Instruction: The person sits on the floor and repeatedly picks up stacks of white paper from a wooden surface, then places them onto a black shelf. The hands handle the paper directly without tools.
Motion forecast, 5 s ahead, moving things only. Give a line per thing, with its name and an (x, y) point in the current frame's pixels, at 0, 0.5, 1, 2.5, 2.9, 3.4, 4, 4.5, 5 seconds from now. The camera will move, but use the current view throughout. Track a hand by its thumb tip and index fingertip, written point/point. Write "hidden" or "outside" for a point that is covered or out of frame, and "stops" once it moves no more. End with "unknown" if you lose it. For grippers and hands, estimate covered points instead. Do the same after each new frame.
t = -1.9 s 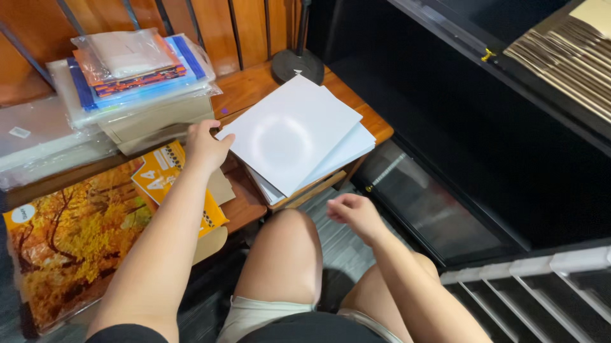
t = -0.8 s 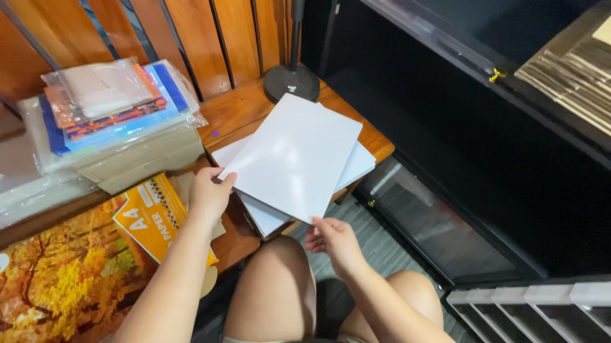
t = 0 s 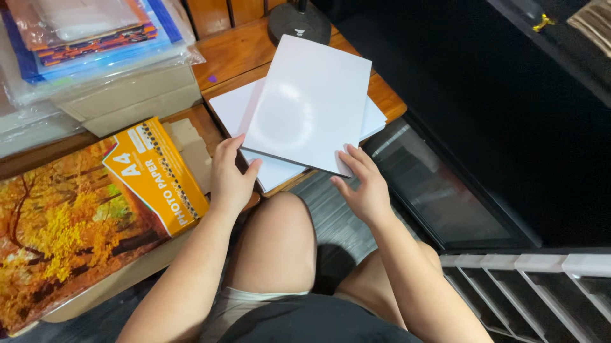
stack of glossy white paper: (309, 102) (307, 102) (320, 103) (311, 100) (308, 101) (428, 82) stops
left hand: (257, 161)/(241, 135) (258, 163)/(240, 139) (258, 163)/(242, 137) (249, 157)/(239, 144) (248, 152)/(240, 145) (248, 147)/(239, 142) (258, 126)/(246, 118) (264, 128)/(250, 114) (264, 129)/(251, 114)
right hand: (333, 178)/(339, 154) (337, 178)/(343, 157) (342, 179)/(353, 156) (352, 171)/(361, 151) (344, 176)/(359, 149) (357, 153)/(363, 144) (357, 155)/(363, 140) (351, 154)/(361, 143) (351, 157)/(361, 146)

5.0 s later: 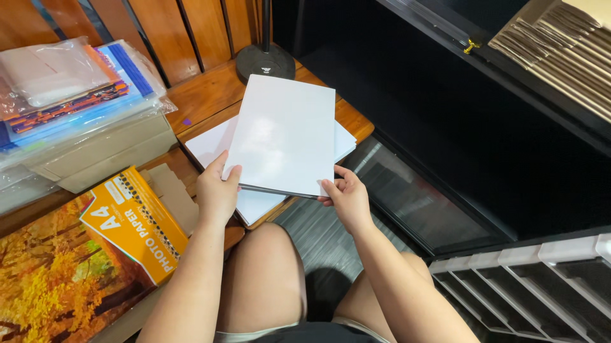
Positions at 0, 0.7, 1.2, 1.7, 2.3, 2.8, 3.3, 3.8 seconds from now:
glossy white paper sheet: (284, 133) (290, 134) (327, 96) outside outside outside outside outside
left hand: (238, 167)/(224, 153) (259, 182)/(233, 149) (279, 164)/(249, 117) (507, 61)/outside outside outside outside outside
right hand: (325, 182)/(333, 170) (328, 175)/(326, 161) (382, 155)/(377, 132) outside outside outside outside outside

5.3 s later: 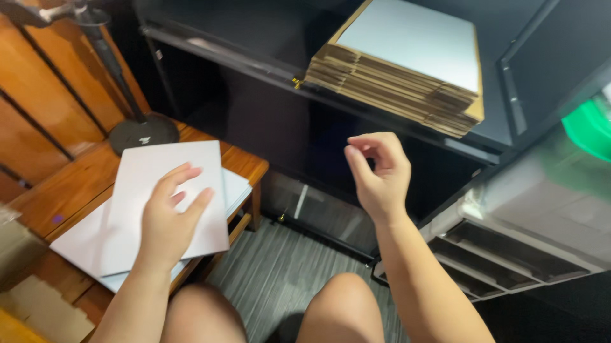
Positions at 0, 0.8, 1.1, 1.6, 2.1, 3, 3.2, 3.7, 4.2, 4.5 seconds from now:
stack of glossy white paper: (158, 191) (136, 209) (135, 209) (137, 207) (137, 205) (142, 204) (143, 204) (144, 203) stops
left hand: (212, 192)/(198, 171) (140, 265)/(90, 250) (148, 266)/(95, 251) (154, 264)/(91, 254) (152, 266)/(93, 252) (150, 265)/(94, 253) stops
right hand: (348, 146)/(353, 137) (198, 257)/(200, 227) (191, 260)/(198, 223) (192, 259)/(199, 223) (190, 259)/(199, 222) (190, 257)/(200, 223) (190, 258)/(199, 224) (190, 257)/(199, 223) stops

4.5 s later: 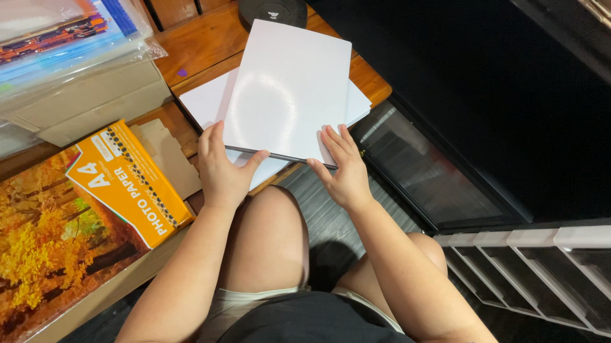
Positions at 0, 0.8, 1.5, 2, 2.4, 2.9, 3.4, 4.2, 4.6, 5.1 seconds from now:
stack of glossy white paper: (288, 90) (416, 93) stops
glossy white paper sheet: (288, 90) (290, 87) (289, 83) (289, 90) (289, 90) (309, 61) outside outside outside outside
left hand: (267, 152)/(221, 122) (268, 148)/(218, 117) (270, 137)/(220, 99) (272, 148)/(231, 108) (267, 148)/(233, 117) (292, 134)/(244, 86) (489, 55)/outside outside outside outside
right hand: (308, 162)/(323, 133) (311, 157)/(334, 136) (333, 131)/(342, 123) (331, 137)/(334, 135) (333, 143)/(338, 124) (376, 126)/(381, 103) outside outside outside outside

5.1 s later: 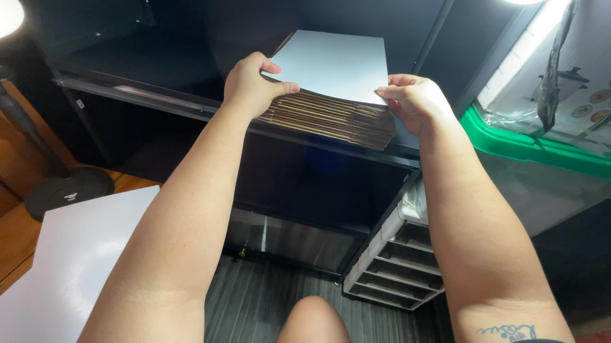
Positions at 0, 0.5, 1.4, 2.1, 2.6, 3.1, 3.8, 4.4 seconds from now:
stack of glossy white paper: (84, 248) (84, 248) (84, 248) (84, 248) (84, 248) (84, 248) (72, 276) (54, 285)
left hand: (299, 86)/(278, 74) (300, 88)/(277, 76) (300, 88)/(277, 77) (302, 87)/(278, 79) (294, 87)/(274, 84) (179, 250)/(167, 252) (77, 342)/(18, 331) outside/(12, 341)
right hand: (377, 91)/(378, 83) (376, 93)/(382, 83) (375, 94)/(386, 83) (376, 94)/(385, 85) (376, 96)/(387, 87) (259, 183)/(257, 175) (148, 312)/(146, 275) (142, 321)/(145, 276)

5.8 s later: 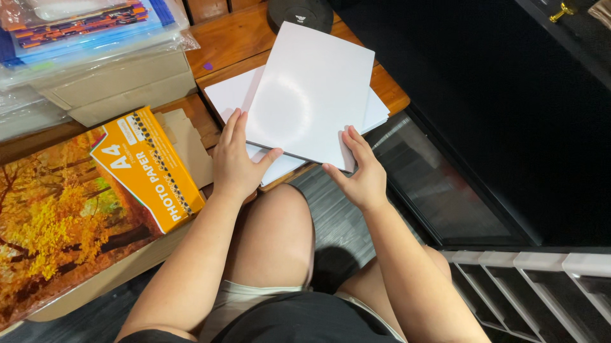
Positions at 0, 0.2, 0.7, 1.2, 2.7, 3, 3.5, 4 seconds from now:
stack of glossy white paper: (310, 93) (311, 93) (312, 93) (313, 92) (326, 171) stops
left hand: (282, 151)/(244, 114) (281, 151)/(244, 114) (281, 152)/(244, 116) (281, 150)/(243, 116) (283, 142)/(246, 109) (283, 142)/(250, 110) (289, 146)/(261, 122) (298, 158)/(278, 134)
right hand: (322, 165)/(344, 133) (322, 165)/(343, 133) (322, 165)/(344, 134) (323, 165)/(344, 133) (330, 160)/(355, 144) (347, 143)/(369, 132) (361, 143)/(371, 130) (367, 143)/(363, 140)

